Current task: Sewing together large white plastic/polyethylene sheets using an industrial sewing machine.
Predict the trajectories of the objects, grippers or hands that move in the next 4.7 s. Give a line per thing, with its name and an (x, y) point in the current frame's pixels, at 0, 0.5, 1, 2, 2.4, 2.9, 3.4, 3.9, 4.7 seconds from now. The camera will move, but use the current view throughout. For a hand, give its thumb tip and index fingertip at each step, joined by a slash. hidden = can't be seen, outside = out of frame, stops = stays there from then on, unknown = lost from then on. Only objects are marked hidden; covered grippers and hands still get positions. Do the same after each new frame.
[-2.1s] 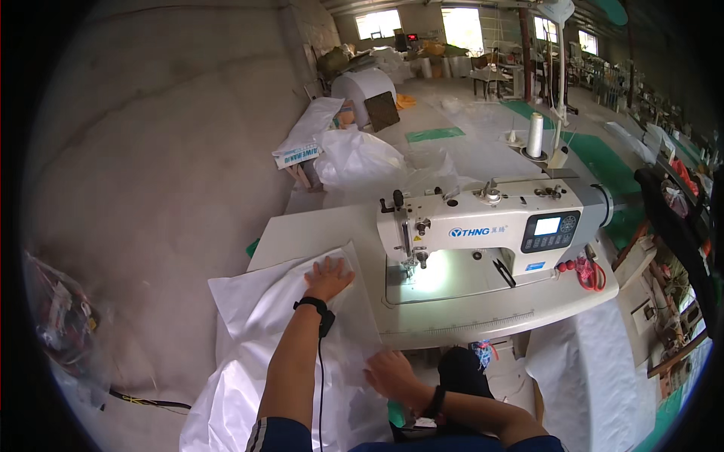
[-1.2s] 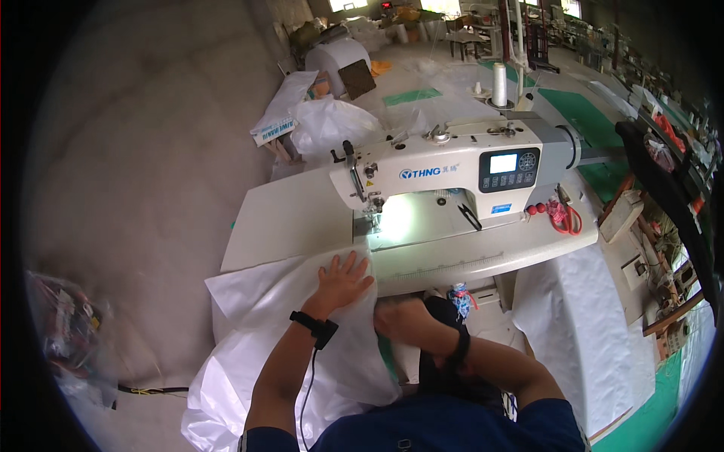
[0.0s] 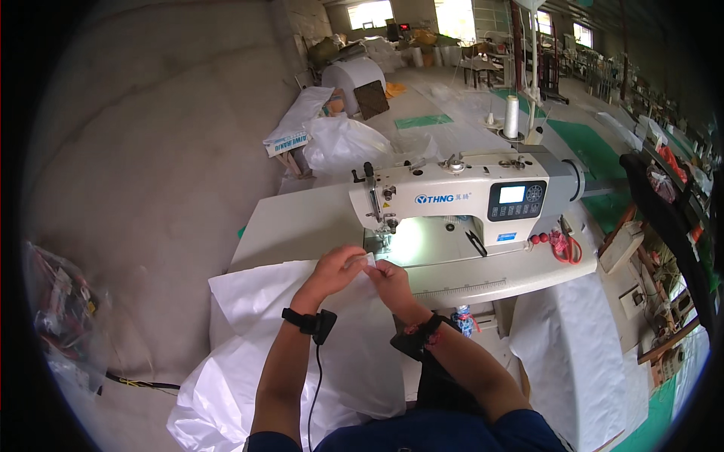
large white plastic sheeting: (288, 356) (281, 356) (292, 344) (303, 346) (296, 346) stops
left hand: (361, 260)/(359, 255) (354, 241)/(356, 245) (367, 236)/(364, 239) (385, 254)/(379, 255) (383, 268)/(385, 261) (380, 259)/(383, 250) (384, 261)/(386, 256) (393, 266)/(389, 260) (395, 271)/(392, 262)
right hand: (367, 268)/(369, 275) (368, 278)/(365, 243) (369, 327)/(365, 317) (387, 277)/(388, 265) (385, 281)/(386, 273) (380, 275)/(382, 270) (386, 282)/(387, 281) (401, 235)/(397, 235) (401, 229)/(398, 230)

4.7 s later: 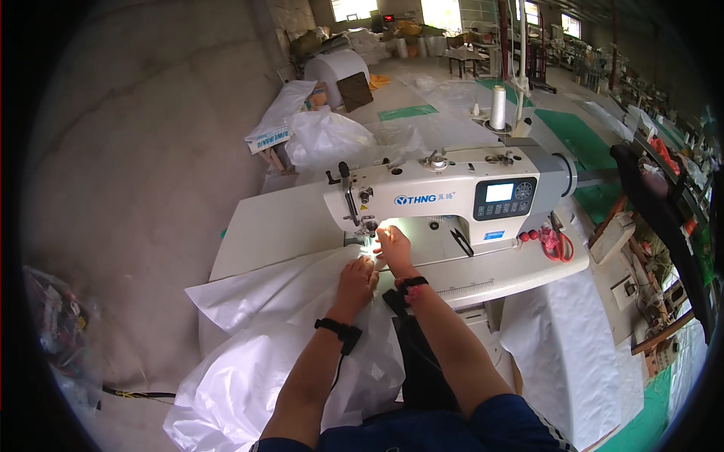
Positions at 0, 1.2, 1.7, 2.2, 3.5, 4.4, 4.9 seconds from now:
large white plastic sheeting: (281, 353) (282, 361) (242, 323) (247, 316) (247, 342) (240, 363) (252, 347)
left hand: (375, 273)/(372, 265) (275, 367)/(256, 359) (168, 298)/(160, 278) (237, 289)/(230, 277) (268, 351)/(258, 337) (166, 334)/(168, 315) (217, 387)/(214, 370)
right hand: (379, 230)/(376, 231) (315, 344)/(313, 339) (309, 360)/(302, 353) (304, 389)/(291, 395) (318, 368)/(319, 375) (242, 312)/(244, 312) (308, 406)/(300, 406)

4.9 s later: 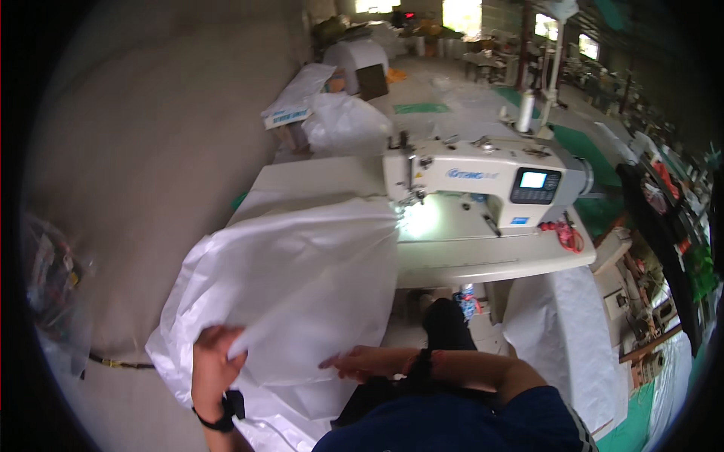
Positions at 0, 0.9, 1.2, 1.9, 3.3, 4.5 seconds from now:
large white plastic sheeting: (283, 311) (277, 330) (275, 330) (278, 330) (298, 302) (303, 271)
left hand: (240, 356)/(240, 335) (343, 397)/(340, 388) (359, 360)/(350, 350) (369, 358)/(369, 357) (401, 338)/(394, 338) (309, 256)/(300, 241)
right hand: (337, 378)/(324, 379) (333, 406)/(333, 412) (358, 409)/(361, 404) (367, 384)/(373, 384) (396, 279)/(402, 261) (399, 249)/(401, 236)

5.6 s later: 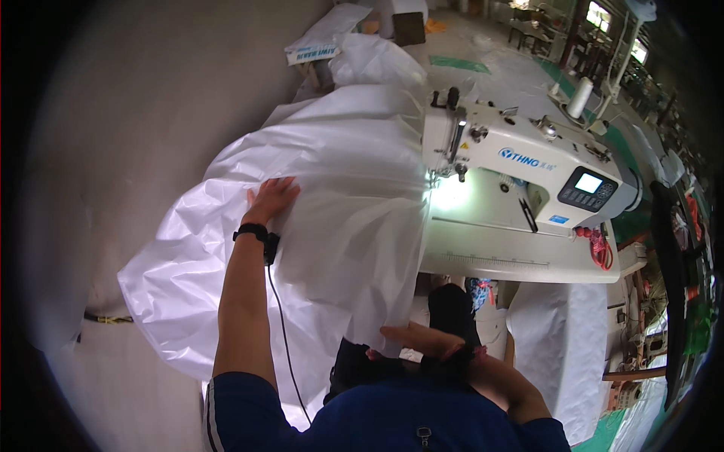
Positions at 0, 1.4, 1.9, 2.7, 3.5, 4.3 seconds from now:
large white plastic sheeting: (300, 237) (293, 257) (306, 257) (326, 280) (308, 269) (306, 276)
left hand: (298, 190)/(290, 178) (277, 284)/(278, 267) (307, 284)/(310, 270) (353, 309)/(348, 303) (397, 338)/(390, 324) (386, 337)/(388, 323)
right hand: (383, 331)/(373, 340) (347, 263)/(348, 270) (383, 355)/(382, 356) (461, 331)/(454, 332) (402, 313)/(418, 298) (381, 352)/(380, 346)

